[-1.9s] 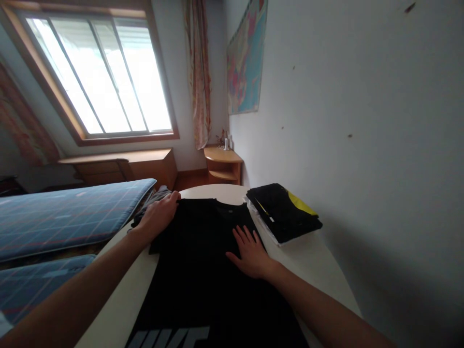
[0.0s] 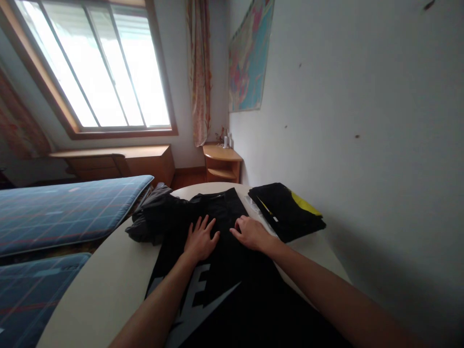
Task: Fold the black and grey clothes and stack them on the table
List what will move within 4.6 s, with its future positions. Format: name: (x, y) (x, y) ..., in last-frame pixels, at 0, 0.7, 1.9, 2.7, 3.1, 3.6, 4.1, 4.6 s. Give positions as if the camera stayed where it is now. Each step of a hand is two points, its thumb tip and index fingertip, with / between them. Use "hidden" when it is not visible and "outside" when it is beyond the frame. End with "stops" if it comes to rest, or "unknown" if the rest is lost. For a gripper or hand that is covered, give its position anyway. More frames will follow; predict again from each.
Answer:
black Nike T-shirt: (218, 271) (222, 267) (224, 264) (224, 266) (223, 266) (226, 276) (235, 297) (233, 298)
left hand: (218, 233)/(215, 220) (216, 229)/(212, 217) (218, 224)/(223, 218) (217, 225)/(223, 219) (218, 226)/(222, 220) (226, 236)/(230, 226) (248, 267)/(251, 247) (241, 260)/(244, 245)
right hand: (231, 230)/(236, 229) (265, 309)/(248, 269) (295, 326)/(272, 290) (279, 310)/(261, 295) (264, 308)/(247, 260) (250, 294)/(243, 259) (250, 245)/(246, 233) (229, 224)/(234, 215)

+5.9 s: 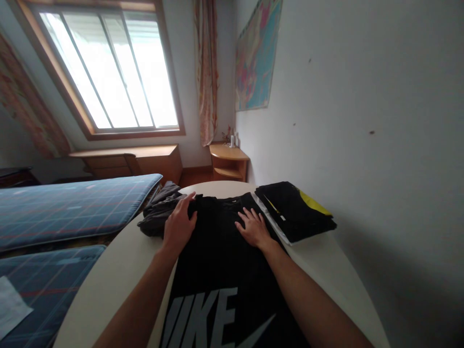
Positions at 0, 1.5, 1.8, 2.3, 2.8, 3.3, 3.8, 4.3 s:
left hand: (194, 212)/(195, 193) (194, 241)/(197, 236) (187, 239)/(192, 234) (184, 242)/(193, 237) (187, 230)/(187, 232) (190, 232)/(190, 236) (189, 231)/(188, 231) (206, 242)/(204, 243)
right hand: (236, 223)/(239, 213) (236, 223)/(239, 213) (229, 214)/(232, 211) (212, 202)/(213, 202) (203, 199)/(197, 191) (201, 199)/(198, 195) (197, 217)/(197, 218) (202, 222)/(203, 211)

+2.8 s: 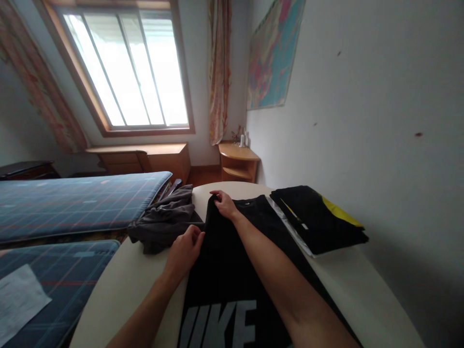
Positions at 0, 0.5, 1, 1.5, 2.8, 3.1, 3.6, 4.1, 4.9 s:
black Nike T-shirt: (239, 292) (239, 292) (244, 294) (250, 294) (259, 295) (250, 279) (245, 272) (250, 272) (253, 273)
left hand: (201, 234)/(201, 236) (204, 236)/(203, 240) (203, 235)/(202, 235) (222, 250)/(220, 250) (236, 263)/(239, 248) (231, 261)/(229, 252) (211, 270)/(218, 262) (228, 276)/(243, 277) (242, 279)/(254, 285)
right hand: (216, 201)/(210, 193) (214, 202)/(211, 197) (210, 220)/(210, 221) (215, 225)/(216, 213) (237, 237)/(238, 222) (233, 224)/(236, 212) (236, 216)/(236, 209) (239, 218)/(235, 217) (242, 218)/(242, 218)

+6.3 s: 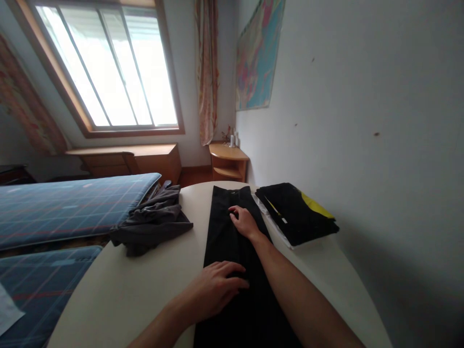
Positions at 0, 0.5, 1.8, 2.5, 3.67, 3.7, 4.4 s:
black Nike T-shirt: (241, 268) (242, 267) (239, 280) (236, 273) (234, 256) stops
left hand: (235, 289)/(248, 289) (238, 302)/(249, 267) (236, 281)/(237, 249) (225, 259)/(227, 243) (226, 272)/(232, 249) (227, 272)/(232, 249) (231, 297)/(247, 291)
right hand: (232, 215)/(229, 211) (232, 215)/(232, 208) (203, 212)/(207, 204) (221, 224)/(225, 213) (240, 238)/(233, 234) (240, 240)/(232, 237) (236, 246)/(230, 243)

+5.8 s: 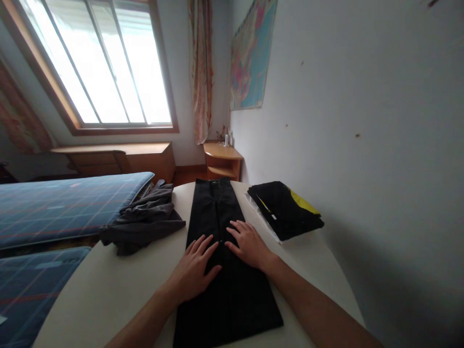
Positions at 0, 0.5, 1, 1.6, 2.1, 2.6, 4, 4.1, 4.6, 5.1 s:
black Nike T-shirt: (222, 240) (220, 240) (220, 241) (221, 243) (228, 280) (228, 253) (227, 299) (227, 300) (229, 297) (228, 296)
left hand: (217, 266)/(219, 244) (197, 343)/(208, 316) (198, 315)/(206, 315) (170, 341)/(210, 308) (192, 336)/(211, 319) (207, 221)/(212, 217) unknown
right hand: (226, 243)/(226, 229) (244, 331)/(230, 288) (237, 337)/(226, 299) (246, 296)/(238, 293) (272, 339)/(260, 340) (238, 222)/(230, 221) outside outside (248, 301)/(245, 280) (247, 276)/(242, 271)

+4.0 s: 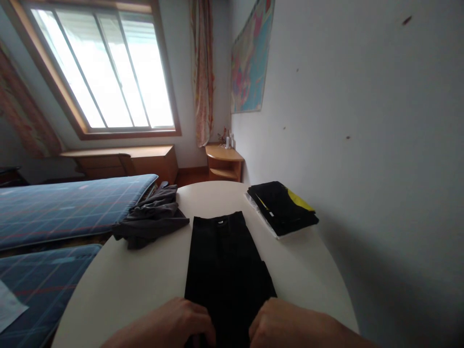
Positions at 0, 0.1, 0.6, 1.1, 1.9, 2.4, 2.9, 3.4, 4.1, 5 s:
black Nike T-shirt: (228, 285) (228, 286) (230, 284) (229, 282) (229, 268) (227, 267) (227, 268) (229, 276) (223, 267) (223, 264)
right hand: outside (260, 347)/outside (247, 288)/(245, 270) (245, 265)/(241, 261) (234, 213)/(228, 211) (233, 214)/(231, 209) (226, 232)/(227, 218) (236, 228)/(237, 218) (212, 260)/(210, 239) (226, 314)/(213, 275)

